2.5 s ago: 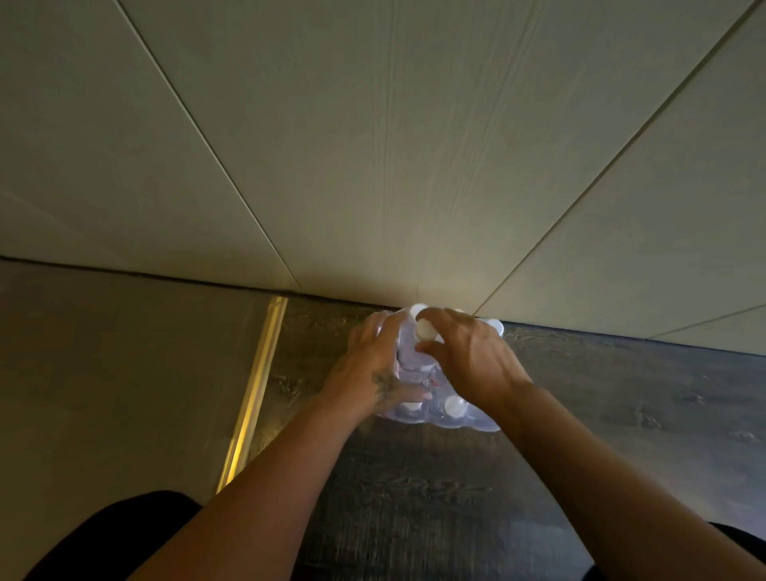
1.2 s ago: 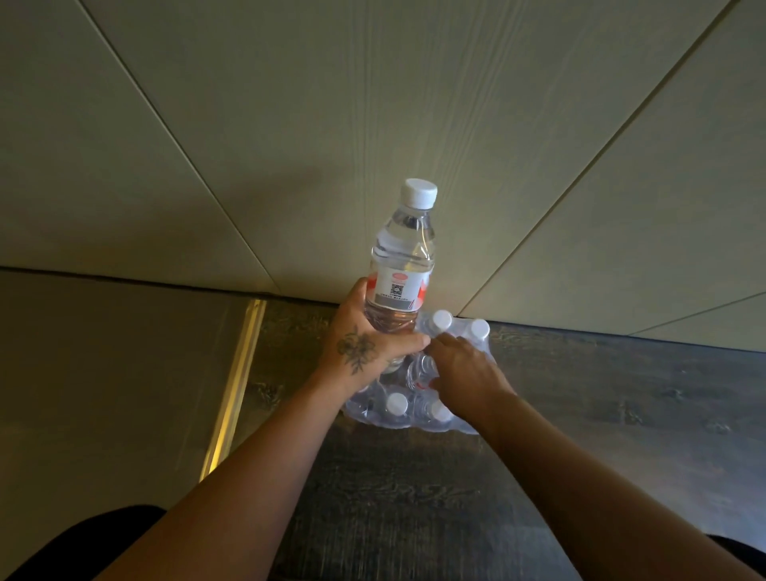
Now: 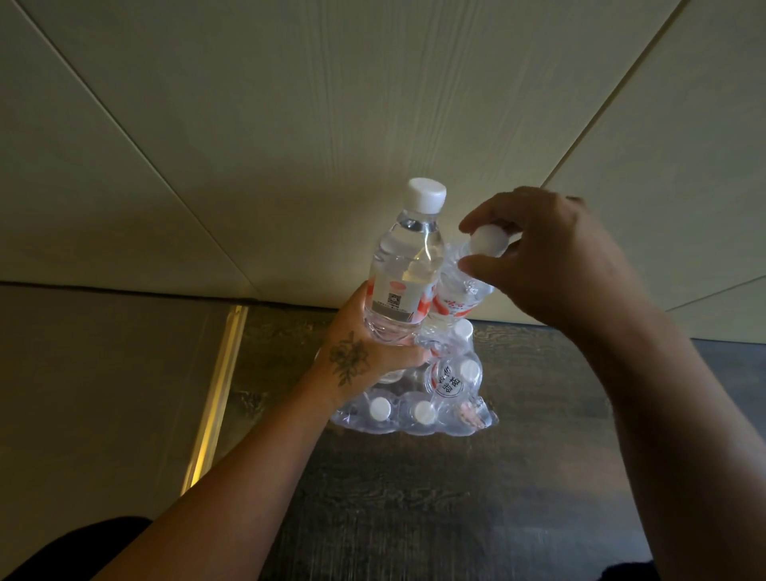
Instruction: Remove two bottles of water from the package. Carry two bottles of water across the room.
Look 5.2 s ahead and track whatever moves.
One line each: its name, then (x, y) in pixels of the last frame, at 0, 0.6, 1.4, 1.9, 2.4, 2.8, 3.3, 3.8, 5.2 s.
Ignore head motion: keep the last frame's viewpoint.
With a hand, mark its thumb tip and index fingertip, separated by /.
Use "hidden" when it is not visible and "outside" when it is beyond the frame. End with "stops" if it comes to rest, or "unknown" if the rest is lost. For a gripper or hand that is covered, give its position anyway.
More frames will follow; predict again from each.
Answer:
clear water bottle with red and white label: (402, 285) (401, 281) (378, 276) (379, 311) hidden hidden hidden hidden hidden
clear water bottle with red and white label: (461, 283) (460, 282) (509, 292) (503, 335) outside hidden hidden hidden hidden
left hand: (438, 356)/(410, 289) (432, 353)/(410, 296) (440, 356)/(405, 308) (467, 409)/(404, 331) unknown
right hand: (467, 265)/(466, 230) (433, 327)/(447, 266) (468, 367)/(477, 326) (475, 436)/(473, 364) unknown

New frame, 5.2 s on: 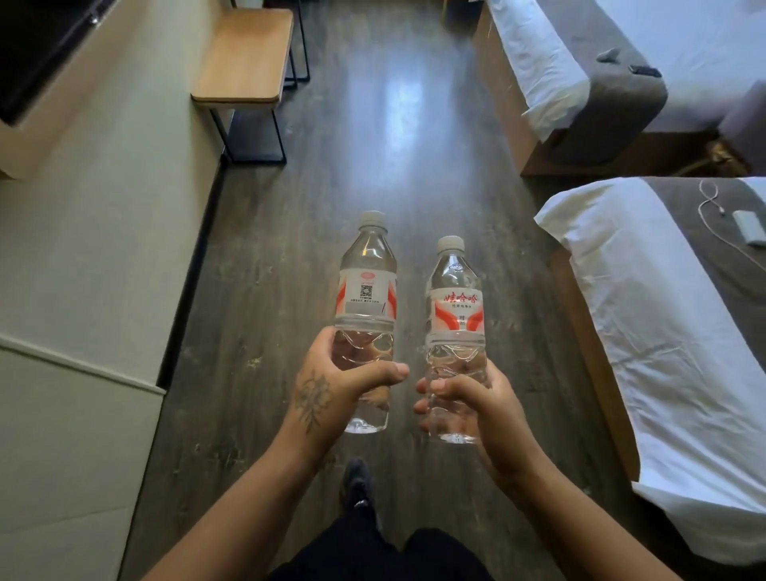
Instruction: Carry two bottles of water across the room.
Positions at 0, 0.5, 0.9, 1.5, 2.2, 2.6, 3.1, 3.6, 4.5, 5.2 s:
clear water bottle with red and white label: (365, 321) (397, 114) (412, 24) outside outside outside outside outside outside outside
clear water bottle with red and white label: (455, 338) (452, 118) (458, 26) outside outside outside outside outside outside outside
left hand: (399, 372)/(373, 333) (421, 135)/(400, 130) (434, 37)/(415, 41) outside outside outside outside outside outside outside
right hand: (434, 391)/(435, 356) (441, 134)/(438, 142) (451, 33)/(445, 55) outside outside outside outside outside outside outside

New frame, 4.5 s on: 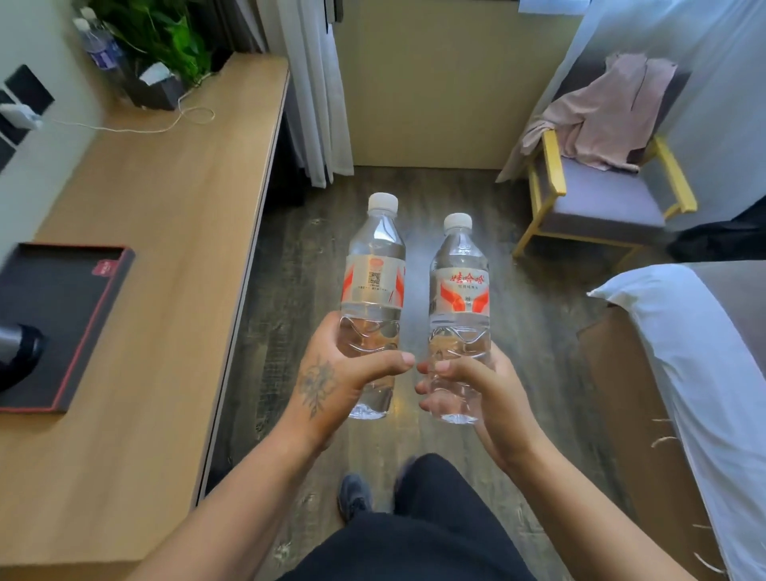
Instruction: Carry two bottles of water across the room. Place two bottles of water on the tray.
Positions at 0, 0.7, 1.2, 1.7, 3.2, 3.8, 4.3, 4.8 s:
clear water bottle with red and white label: (372, 305) (379, 119) (349, 57) (272, 43) (96, 166) (23, 177) outside outside
clear water bottle with red and white label: (460, 317) (438, 130) (404, 62) (320, 35) (124, 123) (66, 154) outside outside
left hand: (409, 361)/(382, 317) (409, 139)/(385, 139) (370, 73)/(355, 78) (299, 53)/(282, 61) (142, 138)/(127, 181) (62, 151)/(52, 190) (1, 182)/outside outside
right hand: (441, 371)/(436, 339) (429, 154)/(423, 160) (392, 80)/(395, 93) (316, 50)/(318, 70) (156, 125)/(154, 159) (95, 160)/(99, 183) (30, 173)/(36, 195) (9, 210)/(5, 221)

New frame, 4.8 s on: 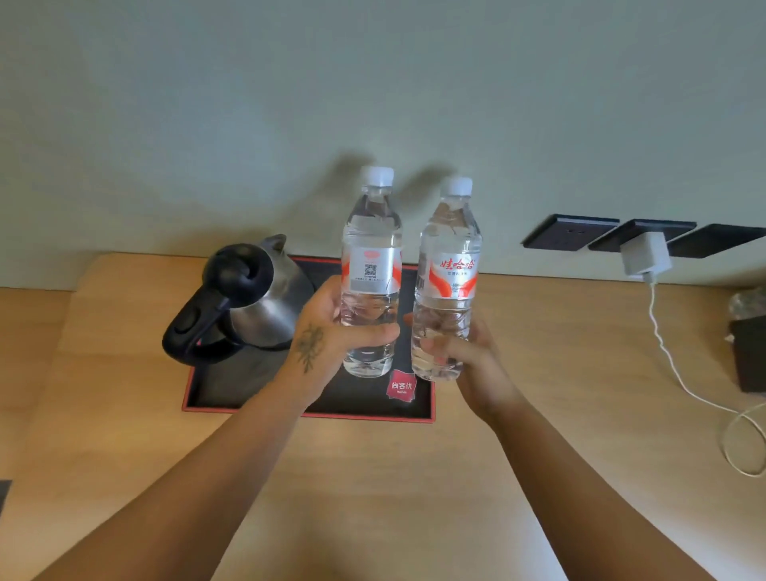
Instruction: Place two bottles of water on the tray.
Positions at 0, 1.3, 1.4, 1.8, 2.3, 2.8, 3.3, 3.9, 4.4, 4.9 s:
clear water bottle with red and white label: (371, 274) (384, 269) (385, 268) (385, 267) (384, 267) (384, 283) (384, 282) (384, 277) (383, 275) (383, 266)
clear water bottle with red and white label: (446, 281) (433, 277) (433, 275) (435, 265) (430, 266) (427, 276) (428, 278) (427, 278) (427, 273) (430, 265)
left hand: (394, 335)/(370, 287) (397, 307)/(374, 258) (397, 307)/(375, 258) (399, 303)/(377, 252) (395, 303)/(366, 249) (384, 256)/(409, 239) (388, 252)/(405, 235) (411, 246)/(403, 221) (403, 277)/(382, 229) (384, 311)/(366, 274)
right hand: (426, 342)/(426, 306) (405, 307)/(425, 271) (405, 305)/(425, 269) (406, 303)/(424, 277) (408, 301)/(442, 257) (443, 249)/(433, 221) (445, 256)/(432, 230) (442, 254)/(432, 228) (427, 291)/(451, 233) (414, 308)/(434, 270)

